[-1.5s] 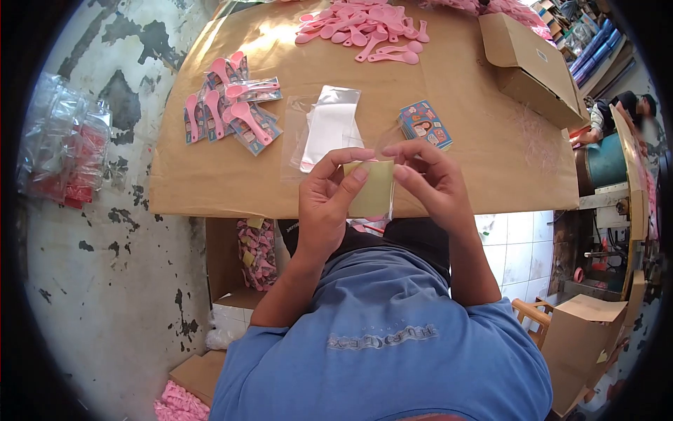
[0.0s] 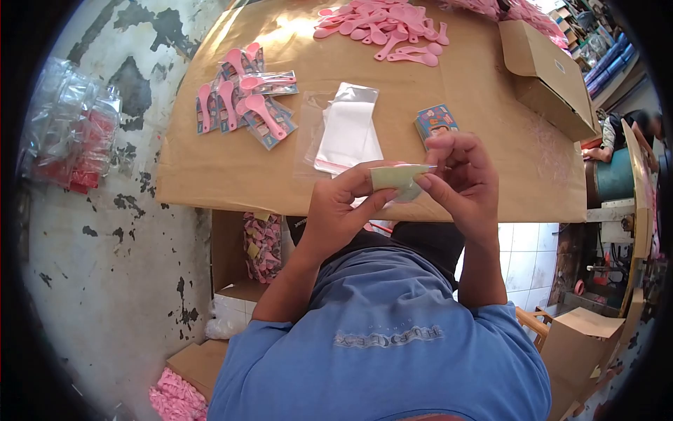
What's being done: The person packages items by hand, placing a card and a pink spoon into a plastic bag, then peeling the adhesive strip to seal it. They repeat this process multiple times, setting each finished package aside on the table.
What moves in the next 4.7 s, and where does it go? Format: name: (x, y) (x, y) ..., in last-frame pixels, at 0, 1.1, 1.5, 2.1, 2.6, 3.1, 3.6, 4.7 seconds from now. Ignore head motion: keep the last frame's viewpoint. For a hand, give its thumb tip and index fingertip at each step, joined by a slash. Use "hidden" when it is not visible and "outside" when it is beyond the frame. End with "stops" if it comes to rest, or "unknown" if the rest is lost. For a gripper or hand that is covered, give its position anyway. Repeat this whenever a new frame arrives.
packaged pink spoon with card: (400, 181) (284, 79) (279, 73) stops
clear plastic bag: hidden hidden (316, 123) (318, 124) (323, 119) (300, 116) (335, 137) (364, 170)
blue illustrated card: (436, 122) (436, 122) (436, 122) (457, 129) (463, 127) (487, 119) (383, 150) (366, 146)
left hand: (387, 193)/(392, 164) (282, 115)/(288, 92) (297, 119)/(285, 116) (327, 133)/(313, 135) (315, 126)/(308, 130) (304, 123)/(306, 116) (338, 132)/(342, 121) (377, 164)/(376, 137)
right hand: (422, 177)/(429, 146) (518, 129)/(522, 123) (459, 143)/(472, 135) (460, 139)/(468, 146) (465, 138)/(470, 144) (489, 139)/(486, 136) (403, 164)/(398, 164) (389, 153)/(386, 148)

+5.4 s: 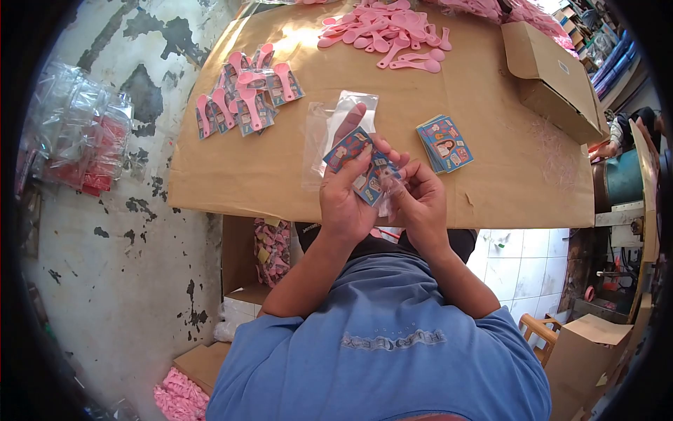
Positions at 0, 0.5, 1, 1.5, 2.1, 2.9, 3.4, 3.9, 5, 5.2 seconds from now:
clear plastic bag: (368, 174) (358, 167) (337, 157) (317, 169) (305, 178) (337, 168) (373, 181) (367, 181) (393, 211) (396, 213)
blue illustrated card: (363, 165) (353, 162) (332, 150) (308, 162) (298, 174) (329, 160) (367, 175) (367, 176) (391, 223) (392, 225)
pink plastic spoon: (425, 56) (425, 56) (425, 56) (434, 55) (451, 54) (371, 204) (359, 175) (358, 171) (396, 193) (404, 197)
left hand: (364, 152)/(357, 107) (335, 145)/(346, 109) (316, 140)/(334, 115) (273, 153)/(307, 130) (264, 168)/(302, 143) (285, 191)/(324, 139) (354, 179)/(383, 151) (366, 166)/(394, 147) (392, 204)/(396, 179) (397, 208)/(395, 172)
right hand: (390, 177)/(396, 181) (369, 183)/(385, 165) (369, 192)/(368, 175) (416, 86)/(409, 67) (441, 43)/(439, 35) (406, 233)/(411, 223) (399, 214)/(417, 188) (441, 239)/(437, 225) (406, 215)/(427, 164) (432, 193)/(445, 174)

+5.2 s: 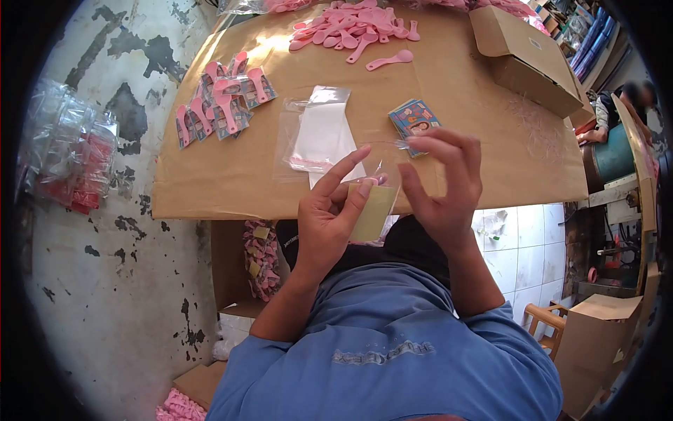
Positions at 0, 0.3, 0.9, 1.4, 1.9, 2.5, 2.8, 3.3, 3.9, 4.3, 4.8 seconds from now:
clear plastic bag: (374, 200) (377, 206) (369, 208) (365, 202) (368, 209) (368, 198) (277, 141) (233, 108) stops
blue illustrated card: (372, 213) (376, 220) (369, 213) (365, 203) (368, 212) (368, 200) (277, 141) (233, 111) stops
pink plastic spoon: (380, 180) (376, 179) (369, 177) (363, 176) (357, 186) (360, 183) (270, 151) (232, 101) stops
clear plastic bag: hidden hidden hidden (285, 134) (285, 134) (285, 134) (285, 134) (285, 134) (298, 114) (271, 121) (308, 144)
blue illustrated card: (416, 121) (416, 121) (416, 121) (416, 121) (416, 121) (416, 121) (416, 121) (416, 121) (438, 124) (454, 118) (369, 145)
left hand: (369, 186)/(364, 151) (374, 196)/(367, 153) (356, 189)/(358, 164) (348, 181)/(355, 166) (332, 199)/(335, 193) (357, 210)/(345, 168) (261, 165)/(250, 147) (288, 135)/(280, 131) (286, 124)/(286, 131) (271, 126)/(275, 121) (311, 135)/(315, 126)
right hand: (404, 166)/(414, 142) (387, 161)/(389, 147) (475, 119)/(479, 114) (383, 179)/(376, 169) (388, 183)/(379, 186) (379, 193)/(387, 150) (382, 190)/(384, 174) (433, 124)/(444, 122) (445, 117)/(449, 121) (461, 122)/(457, 114) (379, 153)/(375, 154)

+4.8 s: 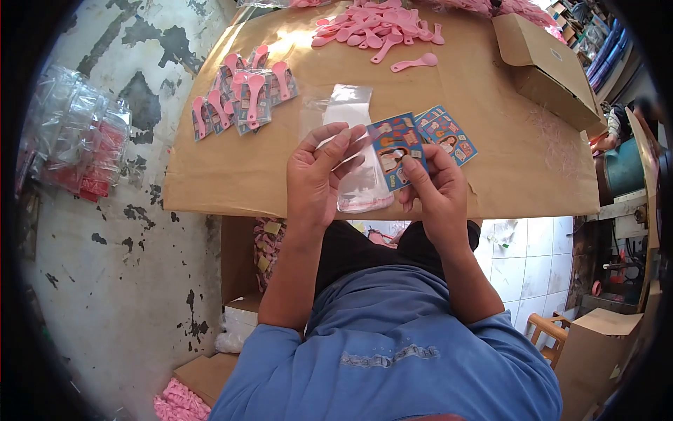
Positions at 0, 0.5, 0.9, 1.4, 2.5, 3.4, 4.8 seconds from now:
clear plastic bag: (342, 147) (372, 154) (393, 172) (389, 179) (317, 167) (309, 192) (377, 168)
blue illustrated card: (397, 151) (392, 167) (386, 153) (377, 161) (305, 167) (296, 182) (367, 155)
pink plastic spoon: (417, 62) (417, 62) (417, 62) (417, 62) (417, 62) hidden (356, 142)
left hand: (339, 136)/(342, 127) (364, 143)/(366, 131) (377, 153)/(376, 138) (377, 155)/(365, 115) (288, 136)/(299, 121) (277, 158)/(288, 138) (346, 128)/(366, 105)
right hand: (408, 159)/(403, 159) (406, 174)/(402, 170) (418, 167)/(420, 161) (404, 172)/(398, 166) (422, 195)/(420, 182) (411, 67)/(398, 60) (392, 186)/(412, 147)

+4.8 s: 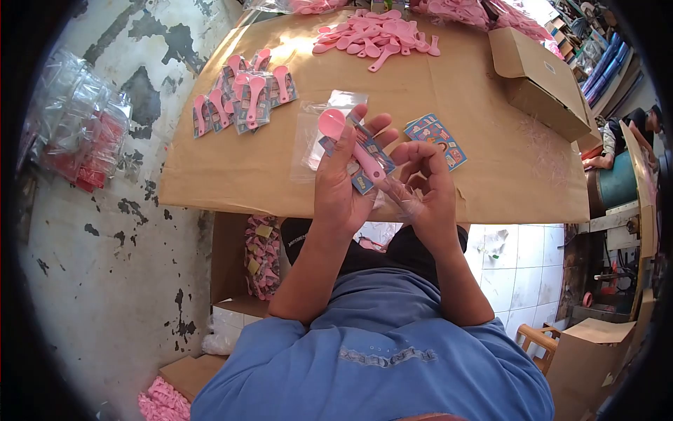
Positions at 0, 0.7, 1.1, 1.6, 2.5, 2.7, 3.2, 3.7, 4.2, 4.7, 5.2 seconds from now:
clear plastic bag: (368, 163) (371, 192) (389, 170) (380, 184) (386, 194) (378, 189) (380, 189) (391, 196) (391, 188) (341, 146) (276, 98)
blue illustrated card: (360, 156) (363, 176) (389, 183) (377, 198) (384, 207) (378, 197) (380, 189) (391, 199) (391, 189) (340, 146) (276, 99)
pink plastic spoon: (350, 145) (360, 162) (398, 150) (395, 162) (390, 183) (388, 177) (381, 162) (385, 163) (389, 164) (341, 143) (279, 92)
left hand: (341, 129)/(361, 108) (357, 140)/(385, 130) (378, 160)/(385, 135) (388, 176)/(374, 136) (399, 184)/(392, 150) (389, 174)/(385, 150) (374, 168)/(375, 148) (367, 176)/(370, 166) (379, 182)/(370, 151) (328, 152)/(330, 128) (278, 120)/(286, 97)
right hand: (382, 186)/(403, 149) (394, 184)/(368, 175) (402, 176)/(410, 139) (412, 161)/(420, 141) (471, 128)/(478, 120) (498, 139)/(503, 135) (400, 167)/(397, 161) (420, 169)/(412, 168) (408, 175)/(413, 153) (401, 184)/(405, 163) (447, 185)/(449, 179)

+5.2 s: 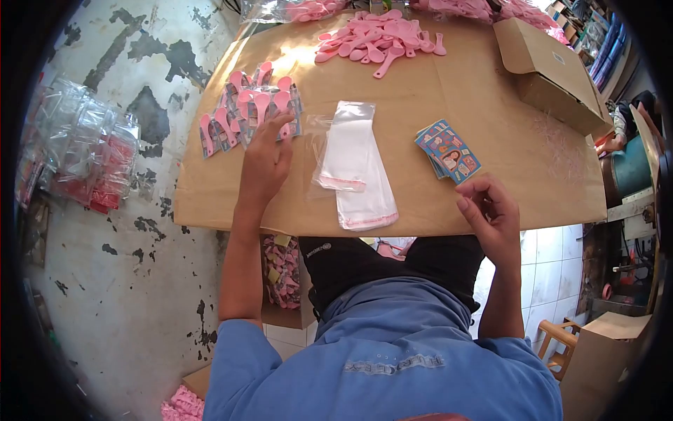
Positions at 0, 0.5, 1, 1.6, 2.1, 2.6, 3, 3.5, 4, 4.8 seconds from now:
clear plastic bag: (317, 153) (317, 153) (324, 136) (332, 129) (304, 141) (336, 165) (354, 173) (365, 187) (400, 190) (364, 206)
blue illustrated card: (450, 152) (451, 150) (455, 150) (463, 149) (461, 151) (398, 191) (425, 177) (393, 186) (384, 161) (370, 187)
left hand: (284, 140)/(289, 116) (272, 134)/(279, 114) (334, 142)/(319, 142) (310, 130)/(309, 127) (299, 131)/(306, 120) (334, 149)/(339, 140) (344, 149)/(349, 137) (363, 164)/(365, 150) (388, 172)/(387, 157) (359, 167)/(351, 126)
right hand: (461, 199)/(463, 193) (465, 156)/(479, 149) (460, 151)/(476, 155) (479, 144)/(479, 147) (472, 153)/(463, 149) (412, 197)/(409, 197) (434, 182)/(433, 178) (402, 196)/(400, 189) (417, 181)/(419, 173) (389, 199)/(400, 197)

